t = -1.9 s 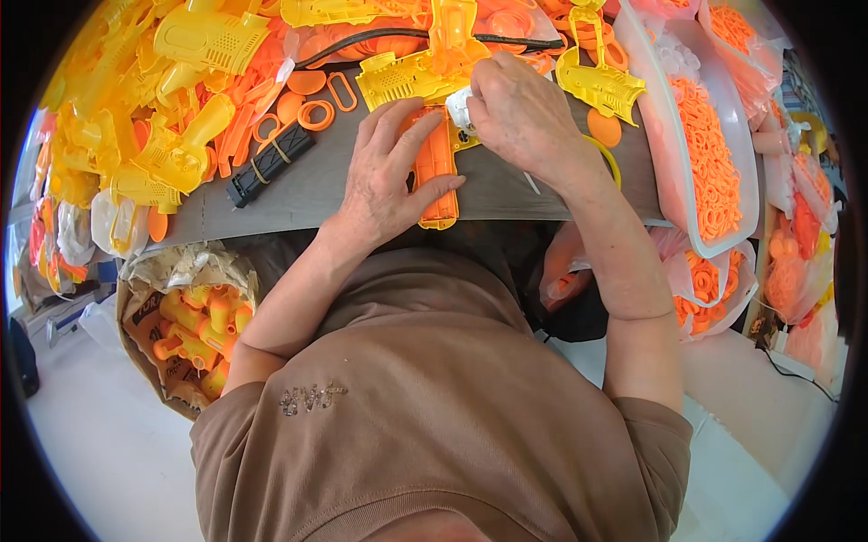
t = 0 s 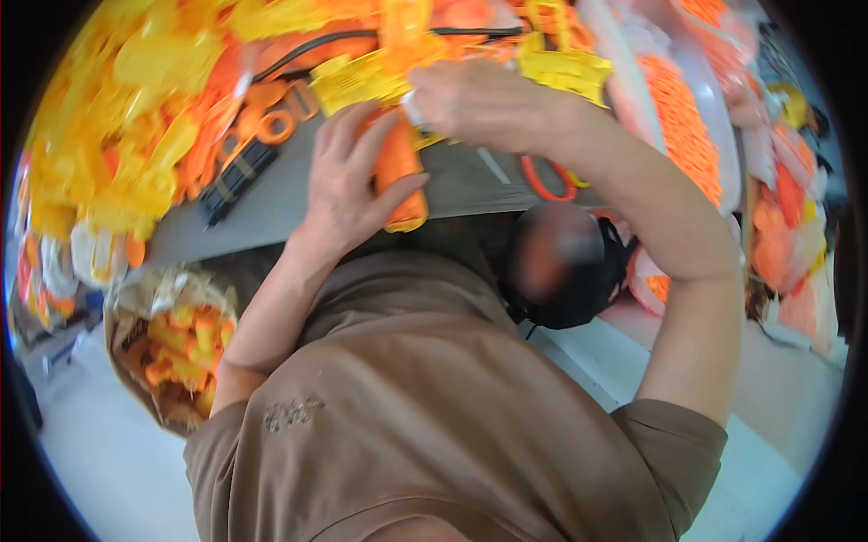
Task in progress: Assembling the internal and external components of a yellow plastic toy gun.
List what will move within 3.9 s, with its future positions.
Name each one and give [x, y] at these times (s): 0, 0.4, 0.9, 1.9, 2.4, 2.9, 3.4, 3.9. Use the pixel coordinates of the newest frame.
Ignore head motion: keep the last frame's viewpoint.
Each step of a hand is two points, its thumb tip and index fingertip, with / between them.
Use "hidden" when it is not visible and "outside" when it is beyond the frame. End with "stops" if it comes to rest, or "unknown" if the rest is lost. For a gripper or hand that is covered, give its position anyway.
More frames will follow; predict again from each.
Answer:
white bubble mechanism with tube: [415, 108] [431, 104] [450, 100] stops
black tool with rubber bands: [239, 180] [239, 180] [239, 180] [239, 180] [239, 180] [239, 180] [231, 173] [306, 55]
left hand: [416, 179]/[397, 117] [410, 177]/[396, 115] [414, 177]/[398, 115] [415, 185]/[404, 116] [412, 179]/[427, 141] [389, 179]/[383, 127] [235, 199]/[204, 179] [331, 75]/[328, 51]
right hand: [444, 114]/[440, 103] [432, 122]/[439, 110] [634, 84]/[643, 80] [449, 177]/[448, 159] [440, 175]/[449, 166] [445, 170]/[446, 159] [405, 236]/[407, 177] [401, 232]/[392, 186]

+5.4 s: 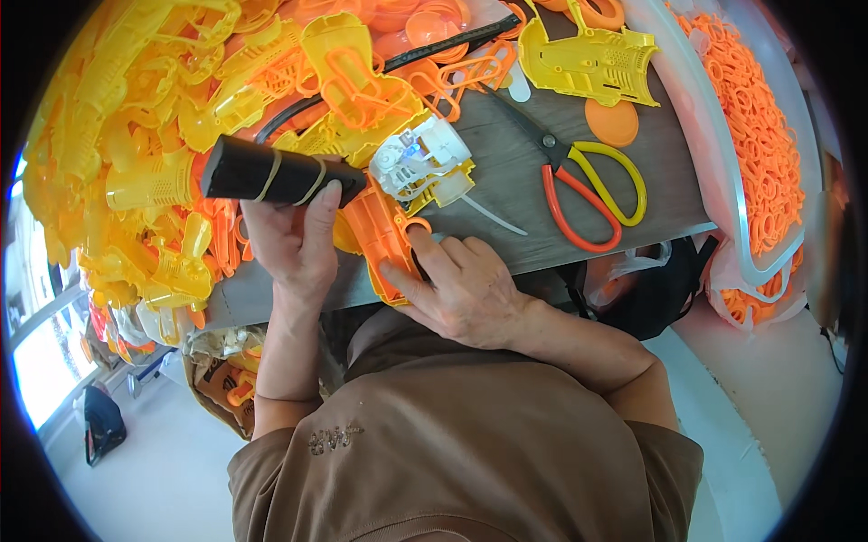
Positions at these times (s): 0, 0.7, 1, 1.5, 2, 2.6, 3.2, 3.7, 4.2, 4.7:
yellow toy gun body with orange grip: [372, 214] [360, 203] [374, 204] [374, 204] [374, 204] [376, 227] [384, 233] [384, 231] [387, 232] [391, 243]
black tool with rubber bands: [282, 176] [230, 173] [277, 262] [258, 254] [258, 265] stops
yellow vented shell half: [587, 65] [587, 65] [587, 65] [567, 14] [459, 340] [387, 174] [395, 171] [398, 169] [401, 170] [404, 180]
left hand: [331, 190]/[289, 159] [249, 193]/[239, 154] [267, 299]/[253, 257] [249, 273]/[232, 255] [429, 383]/[409, 313] [384, 229]/[335, 171] [390, 221]/[346, 161] [391, 219]/[350, 160] [396, 220]/[354, 161] [400, 235]/[355, 179]
right hand: [411, 299]/[389, 263] [404, 295]/[387, 261] [468, 241]/[465, 195] [608, 74]/[616, 68] [429, 303]/[415, 282] [502, 174]/[501, 135] [493, 175]/[487, 138] [493, 176]/[483, 141] [492, 176]/[482, 140] [440, 201]/[461, 139]

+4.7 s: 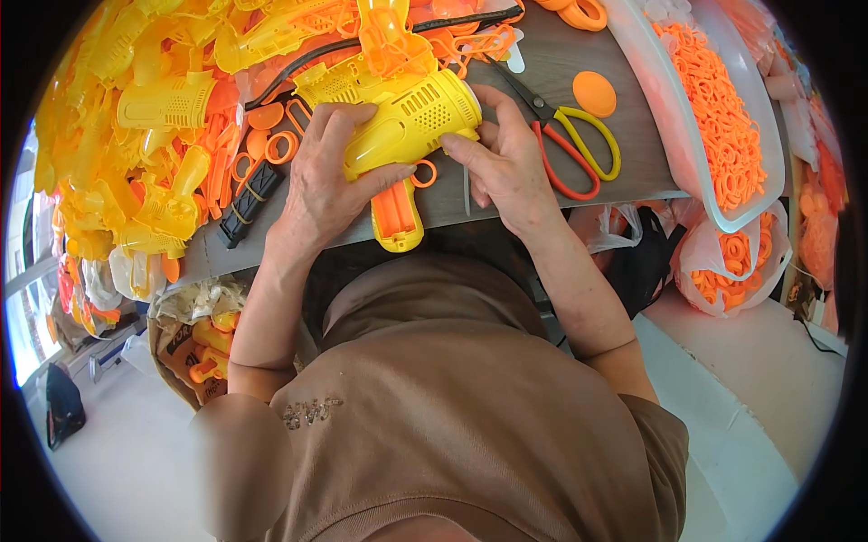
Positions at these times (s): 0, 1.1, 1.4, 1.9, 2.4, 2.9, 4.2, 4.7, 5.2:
yellow toy gun body with orange grip: [392, 179] [388, 263] [370, 266] [363, 273] [379, 284] [372, 287] [362, 273] [388, 237] [387, 241]
white bubble mechanism with tube: hidden [397, 198] [377, 241] [368, 263] [388, 287] [398, 291] [404, 280] [489, 237] hidden
yellow vented shell half: [411, 125] [373, 257] [362, 303] [361, 320] [382, 340] [365, 330] [357, 317] [382, 289] [373, 297]
left hand: [403, 170]/[372, 112] [361, 307]/[384, 185] [368, 337]/[359, 223] [372, 339]/[352, 232] [383, 349]/[368, 230] [382, 324]/[365, 238] [373, 291]/[349, 225] [374, 288]/[332, 204] [347, 271]/[312, 209]
right hand: [446, 138]/[464, 98] [416, 269]/[440, 148] [405, 292]/[417, 174] [408, 309]/[416, 250] [417, 319]/[418, 256] [420, 313]/[413, 254] [392, 336]/[362, 222] [433, 315]/[439, 173] [439, 316]/[440, 171]

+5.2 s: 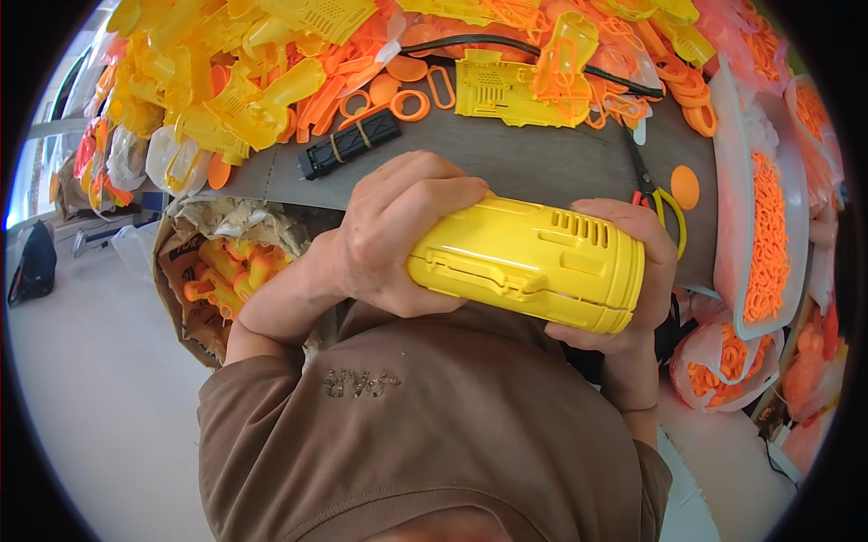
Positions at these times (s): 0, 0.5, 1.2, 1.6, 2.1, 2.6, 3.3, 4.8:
yellow toy gun body with orange grip: [526, 247] [532, 255] [511, 247] [520, 248] [530, 246] [521, 164] [442, 209] [397, 181]
white bubble mechanism with tube: hidden hidden [593, 273] [602, 272] [603, 279] [591, 170] [442, 73] hidden
orange ring trigger: hidden hidden hidden hidden hidden hidden [483, 200] [429, 156]
yellow vented shell half: [515, 294] [517, 306] [500, 290] [510, 288] [521, 289] [515, 201] [427, 159] [363, 132]
left hand: [466, 257]/[483, 187] [467, 265]/[506, 184] [457, 265]/[484, 192] [463, 256]/[495, 188] [500, 296]/[512, 182] [500, 260]/[524, 149] [401, 217]/[455, 138] [319, 179]/[409, 109]
right hand: [537, 328]/[619, 216] [523, 325]/[605, 230] [520, 309]/[571, 212] [525, 306]/[581, 212] [517, 298]/[589, 210] [529, 225]/[565, 117] [498, 210]/[509, 206] [489, 357]/[517, 232]

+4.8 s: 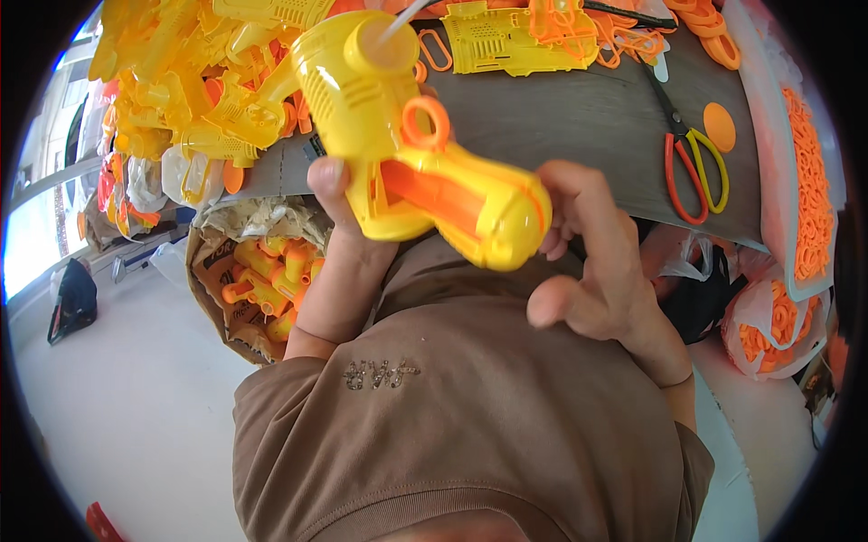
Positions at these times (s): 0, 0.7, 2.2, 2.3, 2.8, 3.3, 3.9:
yellow toy gun body with orange grip: [396, 156] [381, 153] [415, 190] [430, 181] [397, 195] [417, 195] [418, 207]
white bubble mechanism with tube: hidden hidden [324, 91] [323, 117] [294, 113] [338, 117] [298, 177]
orange ring trigger: [425, 123] [416, 115] [448, 173] [479, 157] [432, 199] [469, 194] [463, 212]
yellow vented shell half: [349, 112] [317, 125] [373, 171] [384, 169] [348, 190] [383, 179] [368, 231]
left hand: [311, 169]/[396, 79] [317, 186]/[368, 80] [345, 182]/[397, 83] [379, 195]/[400, 90] [304, 220]/[374, 80] [349, 217]/[403, 90] [371, 292]/[372, 105]
right hand: [509, 339]/[533, 191] [540, 226]/[507, 124] [534, 256]/[524, 185] [552, 216]/[538, 164] [491, 335]/[517, 203] [496, 209]/[499, 179] [605, 175]/[554, 159]

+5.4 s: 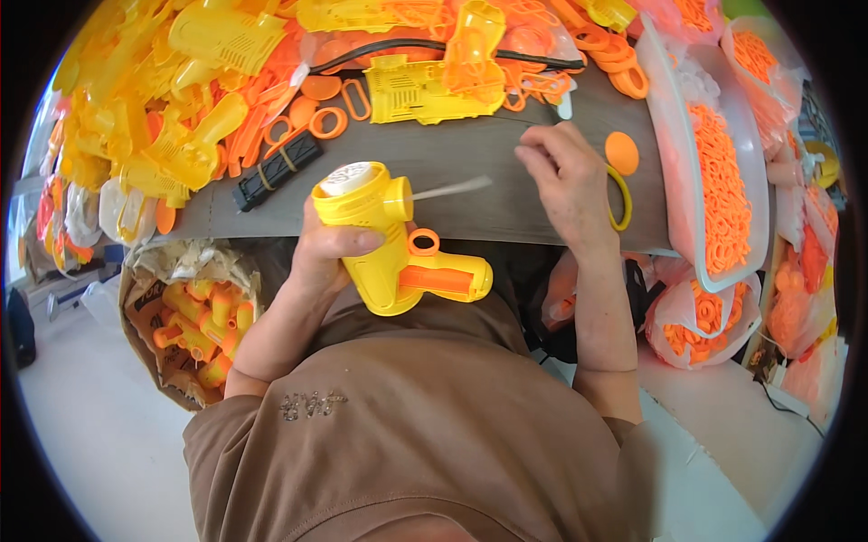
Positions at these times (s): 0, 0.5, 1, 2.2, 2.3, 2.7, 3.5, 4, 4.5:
yellow toy gun body with orange grip: [387, 255] [364, 253] [355, 269] [359, 257] [363, 255] [372, 247] [389, 307] [413, 266] [415, 256]
white bubble mechanism with tube: [350, 179] [327, 183] [315, 201] [323, 181] [328, 182] [339, 185] [382, 302] [394, 206] [400, 195]
orange ring trigger: [423, 243] [398, 240] [387, 258] [393, 244] [397, 241] hidden hidden hidden [454, 262]
yellow vented shell half: [370, 236] [347, 239] [338, 256] [341, 241] [346, 240] [359, 241] [378, 346] [403, 263] [403, 251]
orange collar ring: [327, 122] [327, 122] [327, 122] [438, 183] [426, 186] [405, 199] [450, 304] [455, 238] [454, 227]
left hand: [367, 241]/[390, 179] [342, 239]/[365, 179] [327, 263]/[350, 193] [340, 245]/[358, 177] [352, 244]/[360, 180] [377, 245]/[365, 178] [417, 351]/[409, 265] [413, 298]/[421, 188] [410, 273]/[418, 183]
right hand: [528, 151]/[534, 142] [481, 140]/[482, 113] [381, 135]/[372, 113] [451, 211]/[428, 151] [436, 215]/[417, 160] [409, 223]/[406, 171] [444, 325]/[465, 307] [445, 273]/[472, 250] [624, 95]/[637, 83]

